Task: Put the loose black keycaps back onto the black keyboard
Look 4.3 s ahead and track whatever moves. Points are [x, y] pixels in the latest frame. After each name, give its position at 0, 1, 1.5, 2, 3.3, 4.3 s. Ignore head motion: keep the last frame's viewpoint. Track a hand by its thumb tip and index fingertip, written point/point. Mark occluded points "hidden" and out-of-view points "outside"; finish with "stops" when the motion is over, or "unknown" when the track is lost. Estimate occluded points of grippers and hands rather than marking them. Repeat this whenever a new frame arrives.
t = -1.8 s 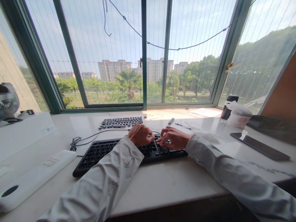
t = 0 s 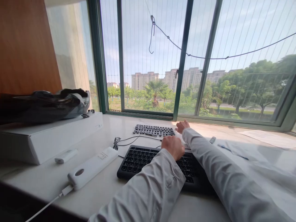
small black keycap: [176, 129] [186, 139] [197, 157] stops
left hand: [182, 145]/[177, 145] [182, 144]/[178, 145] [186, 146]/[180, 149] [189, 149]/[186, 156] [199, 158]/[192, 157] [200, 160]/[194, 158]
right hand: [175, 129]/[178, 128] [186, 140]/[185, 137] [199, 159]/[196, 156] [199, 160]/[194, 159] [199, 161]/[196, 159] [200, 161]/[197, 160]

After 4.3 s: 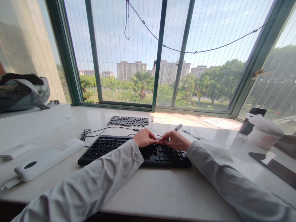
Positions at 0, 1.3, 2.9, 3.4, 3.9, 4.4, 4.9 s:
small black keycap: [152, 121] [152, 121] [152, 121] [152, 121] [158, 123] [164, 125] [161, 135]
left hand: [160, 143]/[157, 142] [160, 144]/[157, 143] [153, 134]/[146, 136] [152, 136]/[146, 136] [151, 135]/[146, 135] [150, 134]/[146, 134] [151, 132]/[147, 134]
right hand: [160, 143]/[160, 143] [162, 143]/[159, 145] [164, 132]/[165, 134] [153, 120]/[155, 118] [151, 119]/[152, 117] [164, 125]/[164, 125] [161, 136]/[161, 134]

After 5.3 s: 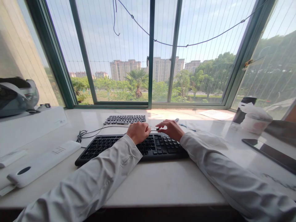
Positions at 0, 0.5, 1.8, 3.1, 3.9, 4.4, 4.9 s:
small black keycap: [157, 129] [159, 128] [156, 131] [155, 135] hidden hidden hidden
left hand: [151, 128]/[146, 132] [152, 129]/[146, 132] [156, 132]/[155, 130] [155, 135]/[150, 138] [156, 137]/[151, 137] [148, 126]/[145, 128] [133, 124]/[131, 126]
right hand: [158, 131]/[156, 128] [158, 129]/[158, 127] [157, 132]/[156, 131] [158, 134]/[157, 135] [159, 137]/[162, 139] [158, 133]/[156, 133] [157, 136]/[155, 137]

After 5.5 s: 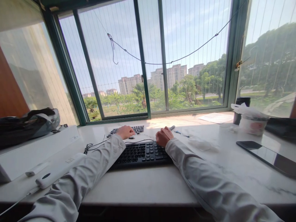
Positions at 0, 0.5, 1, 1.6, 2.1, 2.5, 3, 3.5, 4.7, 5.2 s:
wide black keycap: hidden hidden hidden [138, 134] [134, 153] [133, 157] [134, 159] stops
left hand: [135, 133]/[134, 134] [139, 133]/[139, 133] [139, 135]/[140, 133] [139, 135]/[140, 132] [131, 157]/[135, 152] [131, 159]/[135, 155] [131, 161]/[135, 158] [130, 162]/[135, 160] [129, 161]/[133, 164] [130, 163]/[134, 164]
right hand: [157, 136]/[159, 139] [156, 137]/[158, 139] [156, 137]/[158, 139] [154, 136]/[156, 139] [141, 144]/[141, 146] [136, 156]/[138, 156] [136, 160]/[138, 160] [135, 161]/[137, 159] [136, 159]/[144, 164] [134, 163]/[141, 165]

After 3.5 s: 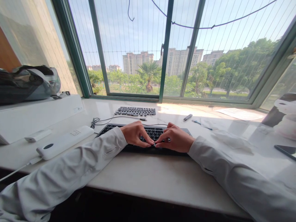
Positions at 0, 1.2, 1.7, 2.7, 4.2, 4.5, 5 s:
left hand: [149, 147]/[154, 145] [149, 146]/[153, 150] [149, 148]/[153, 149] [149, 130]/[149, 133] [140, 121]/[133, 124] [140, 120]/[133, 124] [147, 115]/[142, 114]
right hand: [155, 147]/[156, 145] [157, 145]/[164, 152] [155, 149]/[161, 152] [155, 150]/[151, 139] [167, 153]/[160, 128] [165, 135]/[163, 126] [171, 127]/[169, 122]

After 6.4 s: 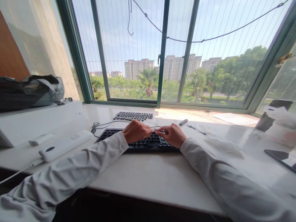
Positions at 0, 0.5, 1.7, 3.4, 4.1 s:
wide black keycap: [155, 131] [154, 139] stops
left hand: [152, 134]/[151, 133] [150, 141]/[152, 139] [149, 143]/[153, 142] [149, 142]/[153, 144] [150, 142]/[151, 144]
right hand: [156, 132]/[157, 132] [159, 139]/[159, 139] [160, 142]/[159, 139] [160, 142]/[159, 139] [160, 141]/[167, 146]

